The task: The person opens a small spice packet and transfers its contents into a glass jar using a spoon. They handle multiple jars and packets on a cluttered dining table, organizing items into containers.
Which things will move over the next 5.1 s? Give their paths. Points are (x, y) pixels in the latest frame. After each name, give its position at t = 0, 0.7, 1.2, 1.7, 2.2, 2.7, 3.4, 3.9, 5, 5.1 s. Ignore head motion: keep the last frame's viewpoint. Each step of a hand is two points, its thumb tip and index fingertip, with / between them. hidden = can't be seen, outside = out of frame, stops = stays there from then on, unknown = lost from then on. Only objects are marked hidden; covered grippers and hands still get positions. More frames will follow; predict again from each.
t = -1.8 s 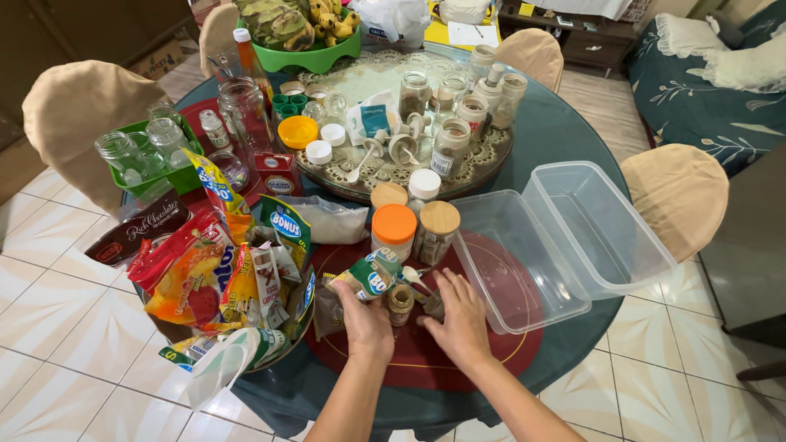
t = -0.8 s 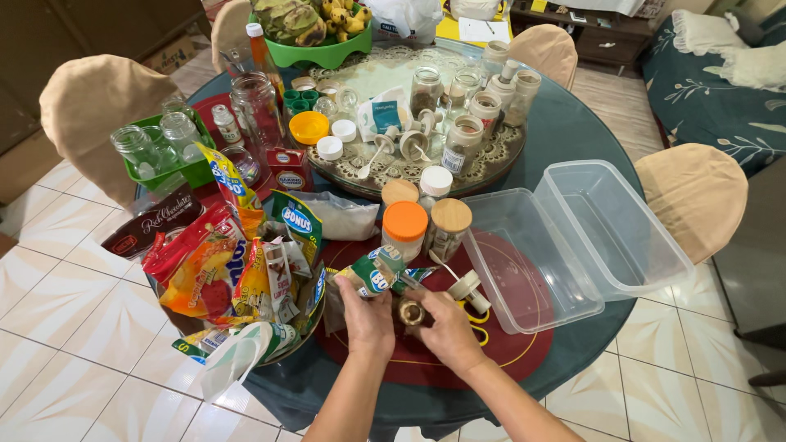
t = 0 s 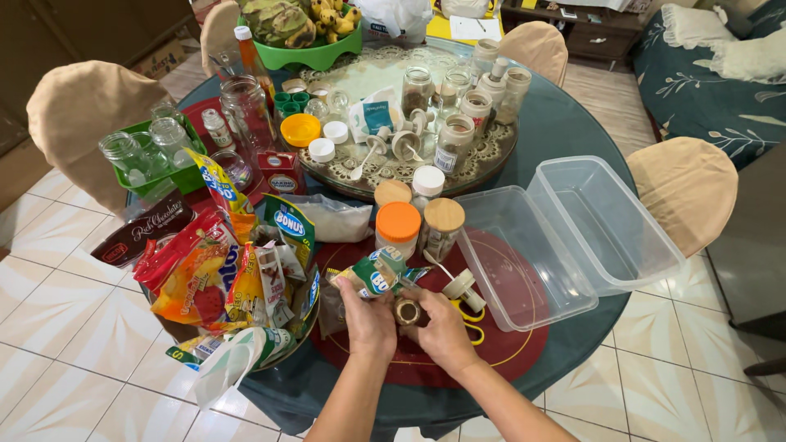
small green Bonus spice packet: (373, 274) (366, 274) (360, 277) (367, 275) (373, 268) (380, 273) (385, 285) (396, 259) (376, 284) (378, 284)
cream jar lid with built-in spoon: (459, 285) (462, 279) (449, 285) (446, 283) (488, 294) (460, 363) (414, 364) (435, 421) outside (594, 420)
left hand: (338, 281)/(361, 265) (331, 272)/(355, 261) (329, 266)/(355, 256) (333, 264)/(355, 256) (334, 256)/(356, 249) (339, 261)/(363, 252) (345, 271)/(365, 261) (363, 270)/(380, 251) (332, 283)/(356, 263) (336, 282)/(358, 265)
right hand: (401, 326)/(405, 292) (448, 307)/(438, 270) (462, 291)/(457, 281) (461, 301)/(454, 280) (485, 292)/(468, 243) (455, 294)/(429, 263) (447, 316)/(431, 267) (439, 270)/(445, 253) (480, 342)/(471, 287) (477, 324)/(479, 270)

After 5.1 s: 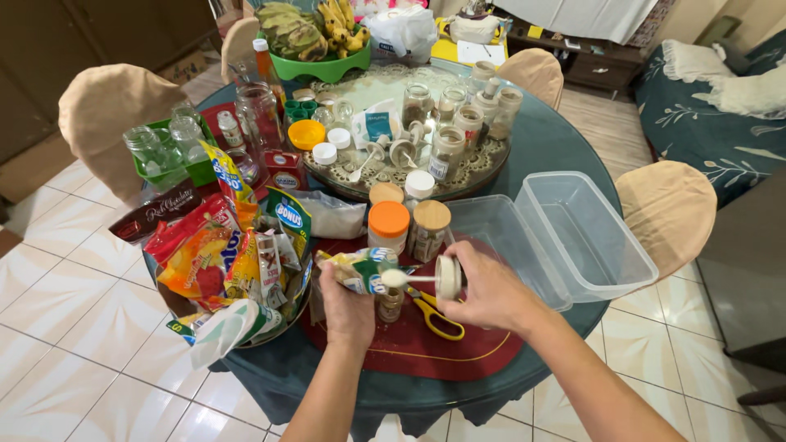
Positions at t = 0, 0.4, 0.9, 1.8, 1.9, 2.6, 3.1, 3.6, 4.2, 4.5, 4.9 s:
cream jar lid with built-in spoon: (446, 277) (406, 275) (412, 276) (451, 277) (450, 279) (412, 281) (405, 287) (396, 296) (404, 279) (417, 269) (436, 251)
left hand: (323, 265)/(345, 252) (343, 262)/(358, 253) (326, 267)/(347, 259) (322, 272)/(340, 259) (323, 272)/(341, 258) (327, 272)/(347, 255) (328, 270)/(348, 257) (331, 273)/(351, 257) (323, 269)/(342, 254) (320, 265)/(342, 252) (325, 262)/(341, 252)
right hand: (444, 304)/(450, 258) (407, 298)/(414, 263) (402, 299)/(410, 269) (444, 300)/(448, 267) (445, 302)/(449, 270) (419, 302)/(418, 269) (434, 291)/(405, 270) (394, 310)/(408, 280) (427, 278)/(408, 262) (428, 270)/(425, 254) (450, 252)/(449, 237)

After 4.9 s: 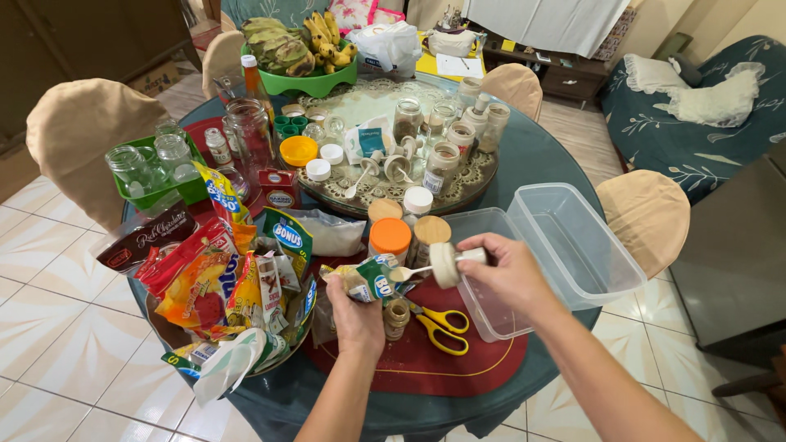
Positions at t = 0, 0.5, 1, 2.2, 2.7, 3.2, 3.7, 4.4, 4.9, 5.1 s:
cream jar lid with built-in spoon: (445, 264) (416, 282) (428, 279) (417, 299) (447, 265) (411, 288) (427, 285) (451, 276) (444, 295) (440, 293)
left hand: (329, 280)/(343, 268) (345, 273)/(370, 262) (331, 279)/(355, 266) (332, 286)/(352, 269) (330, 282)/(347, 266) (339, 279)/(367, 265) (333, 284)/(355, 269) (322, 287)/(341, 271) (330, 287)/(352, 272) (335, 286)/(355, 270)
right hand: (460, 265)/(457, 250) (433, 287)/(430, 270) (447, 278)/(442, 266) (430, 305)/(421, 287) (465, 268)/(461, 252) (428, 292)/(426, 277) (446, 285)/(442, 271) (470, 274)/(467, 263) (460, 291)/(459, 281) (453, 290)/(454, 279)

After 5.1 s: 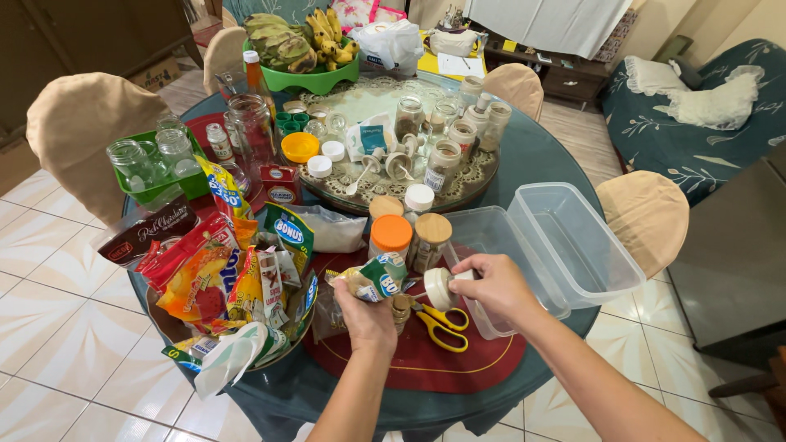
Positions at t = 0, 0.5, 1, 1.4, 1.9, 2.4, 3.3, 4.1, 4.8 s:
cream jar lid with built-in spoon: (440, 289) (419, 298) (444, 286) (441, 297) (441, 301) (452, 284) (416, 287) (453, 274) (455, 284)
right hand: (452, 285)/(453, 275) (435, 302)/(424, 286) (464, 296)/(460, 279) (462, 307)/(457, 292) (465, 312)/(459, 299) (472, 291)/(470, 276) (436, 293)/(435, 278) (472, 272)/(470, 263) (472, 279)/(471, 271)

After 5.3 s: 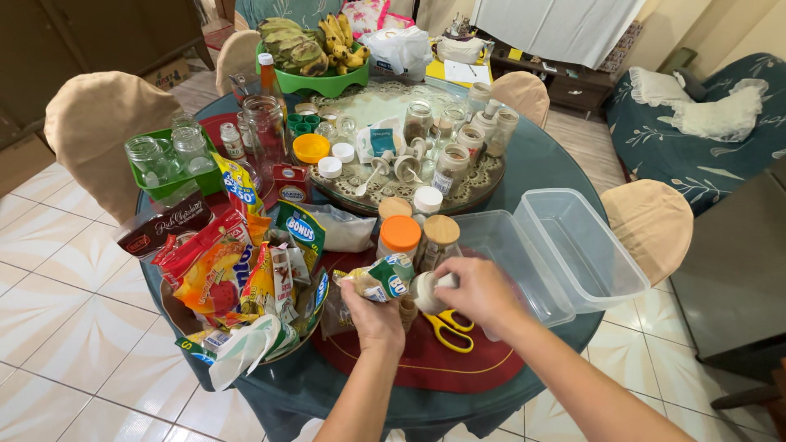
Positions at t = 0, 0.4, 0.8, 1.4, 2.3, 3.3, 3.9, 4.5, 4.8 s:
cream jar lid with built-in spoon: (429, 292) (437, 296) (454, 282) (426, 272) (435, 279) (436, 288) (465, 277) (452, 290) (436, 291)
left hand: (342, 283)/(362, 266) (341, 285)/(362, 267) (336, 281)/(356, 265) (347, 264)/(374, 254) (345, 259)/(382, 254) (344, 276)/(362, 268) (330, 279)/(345, 268) (340, 283)/(359, 264) (344, 282)/(361, 263)
right hand: (440, 292)/(438, 277) (461, 305)/(451, 291) (471, 286)/(467, 269) (445, 290)/(445, 269) (456, 289)/(455, 269) (455, 291)/(453, 281) (485, 276)/(482, 270) (465, 286)/(466, 281) (446, 288)/(449, 276)

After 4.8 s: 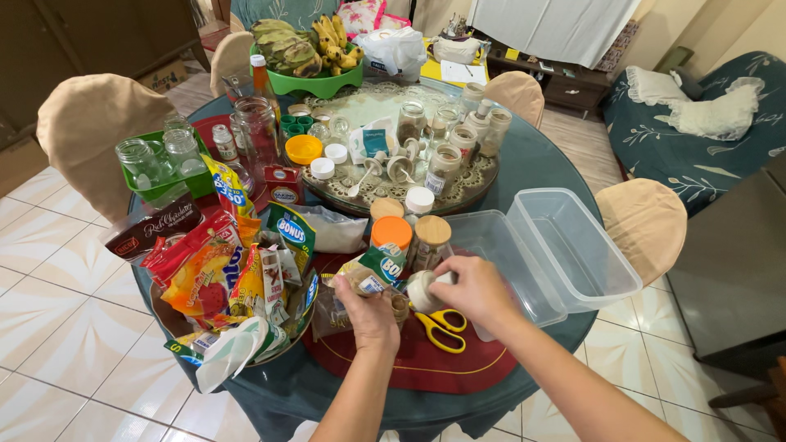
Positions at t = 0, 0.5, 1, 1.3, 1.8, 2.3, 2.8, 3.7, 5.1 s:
cream jar lid with built-in spoon: (425, 291) (429, 297) (435, 300) (438, 308) (431, 270) (426, 280) (434, 278) (444, 290) (431, 263)
left hand: (333, 282)/(352, 263) (332, 282)/(348, 267) (329, 284)/(349, 266) (328, 282)/(349, 265) (349, 271)/(373, 257) (351, 271)/(376, 257) (342, 277)/(364, 258) (336, 280)/(354, 261) (335, 269)/(360, 256)
right hand: (434, 288)/(437, 276) (451, 306)/(446, 289) (454, 314)/(453, 300) (458, 318)/(454, 302) (451, 278)/(449, 260) (445, 281)/(443, 269) (453, 277)/(450, 266) (458, 285)/(458, 277) (451, 271)/(448, 254)

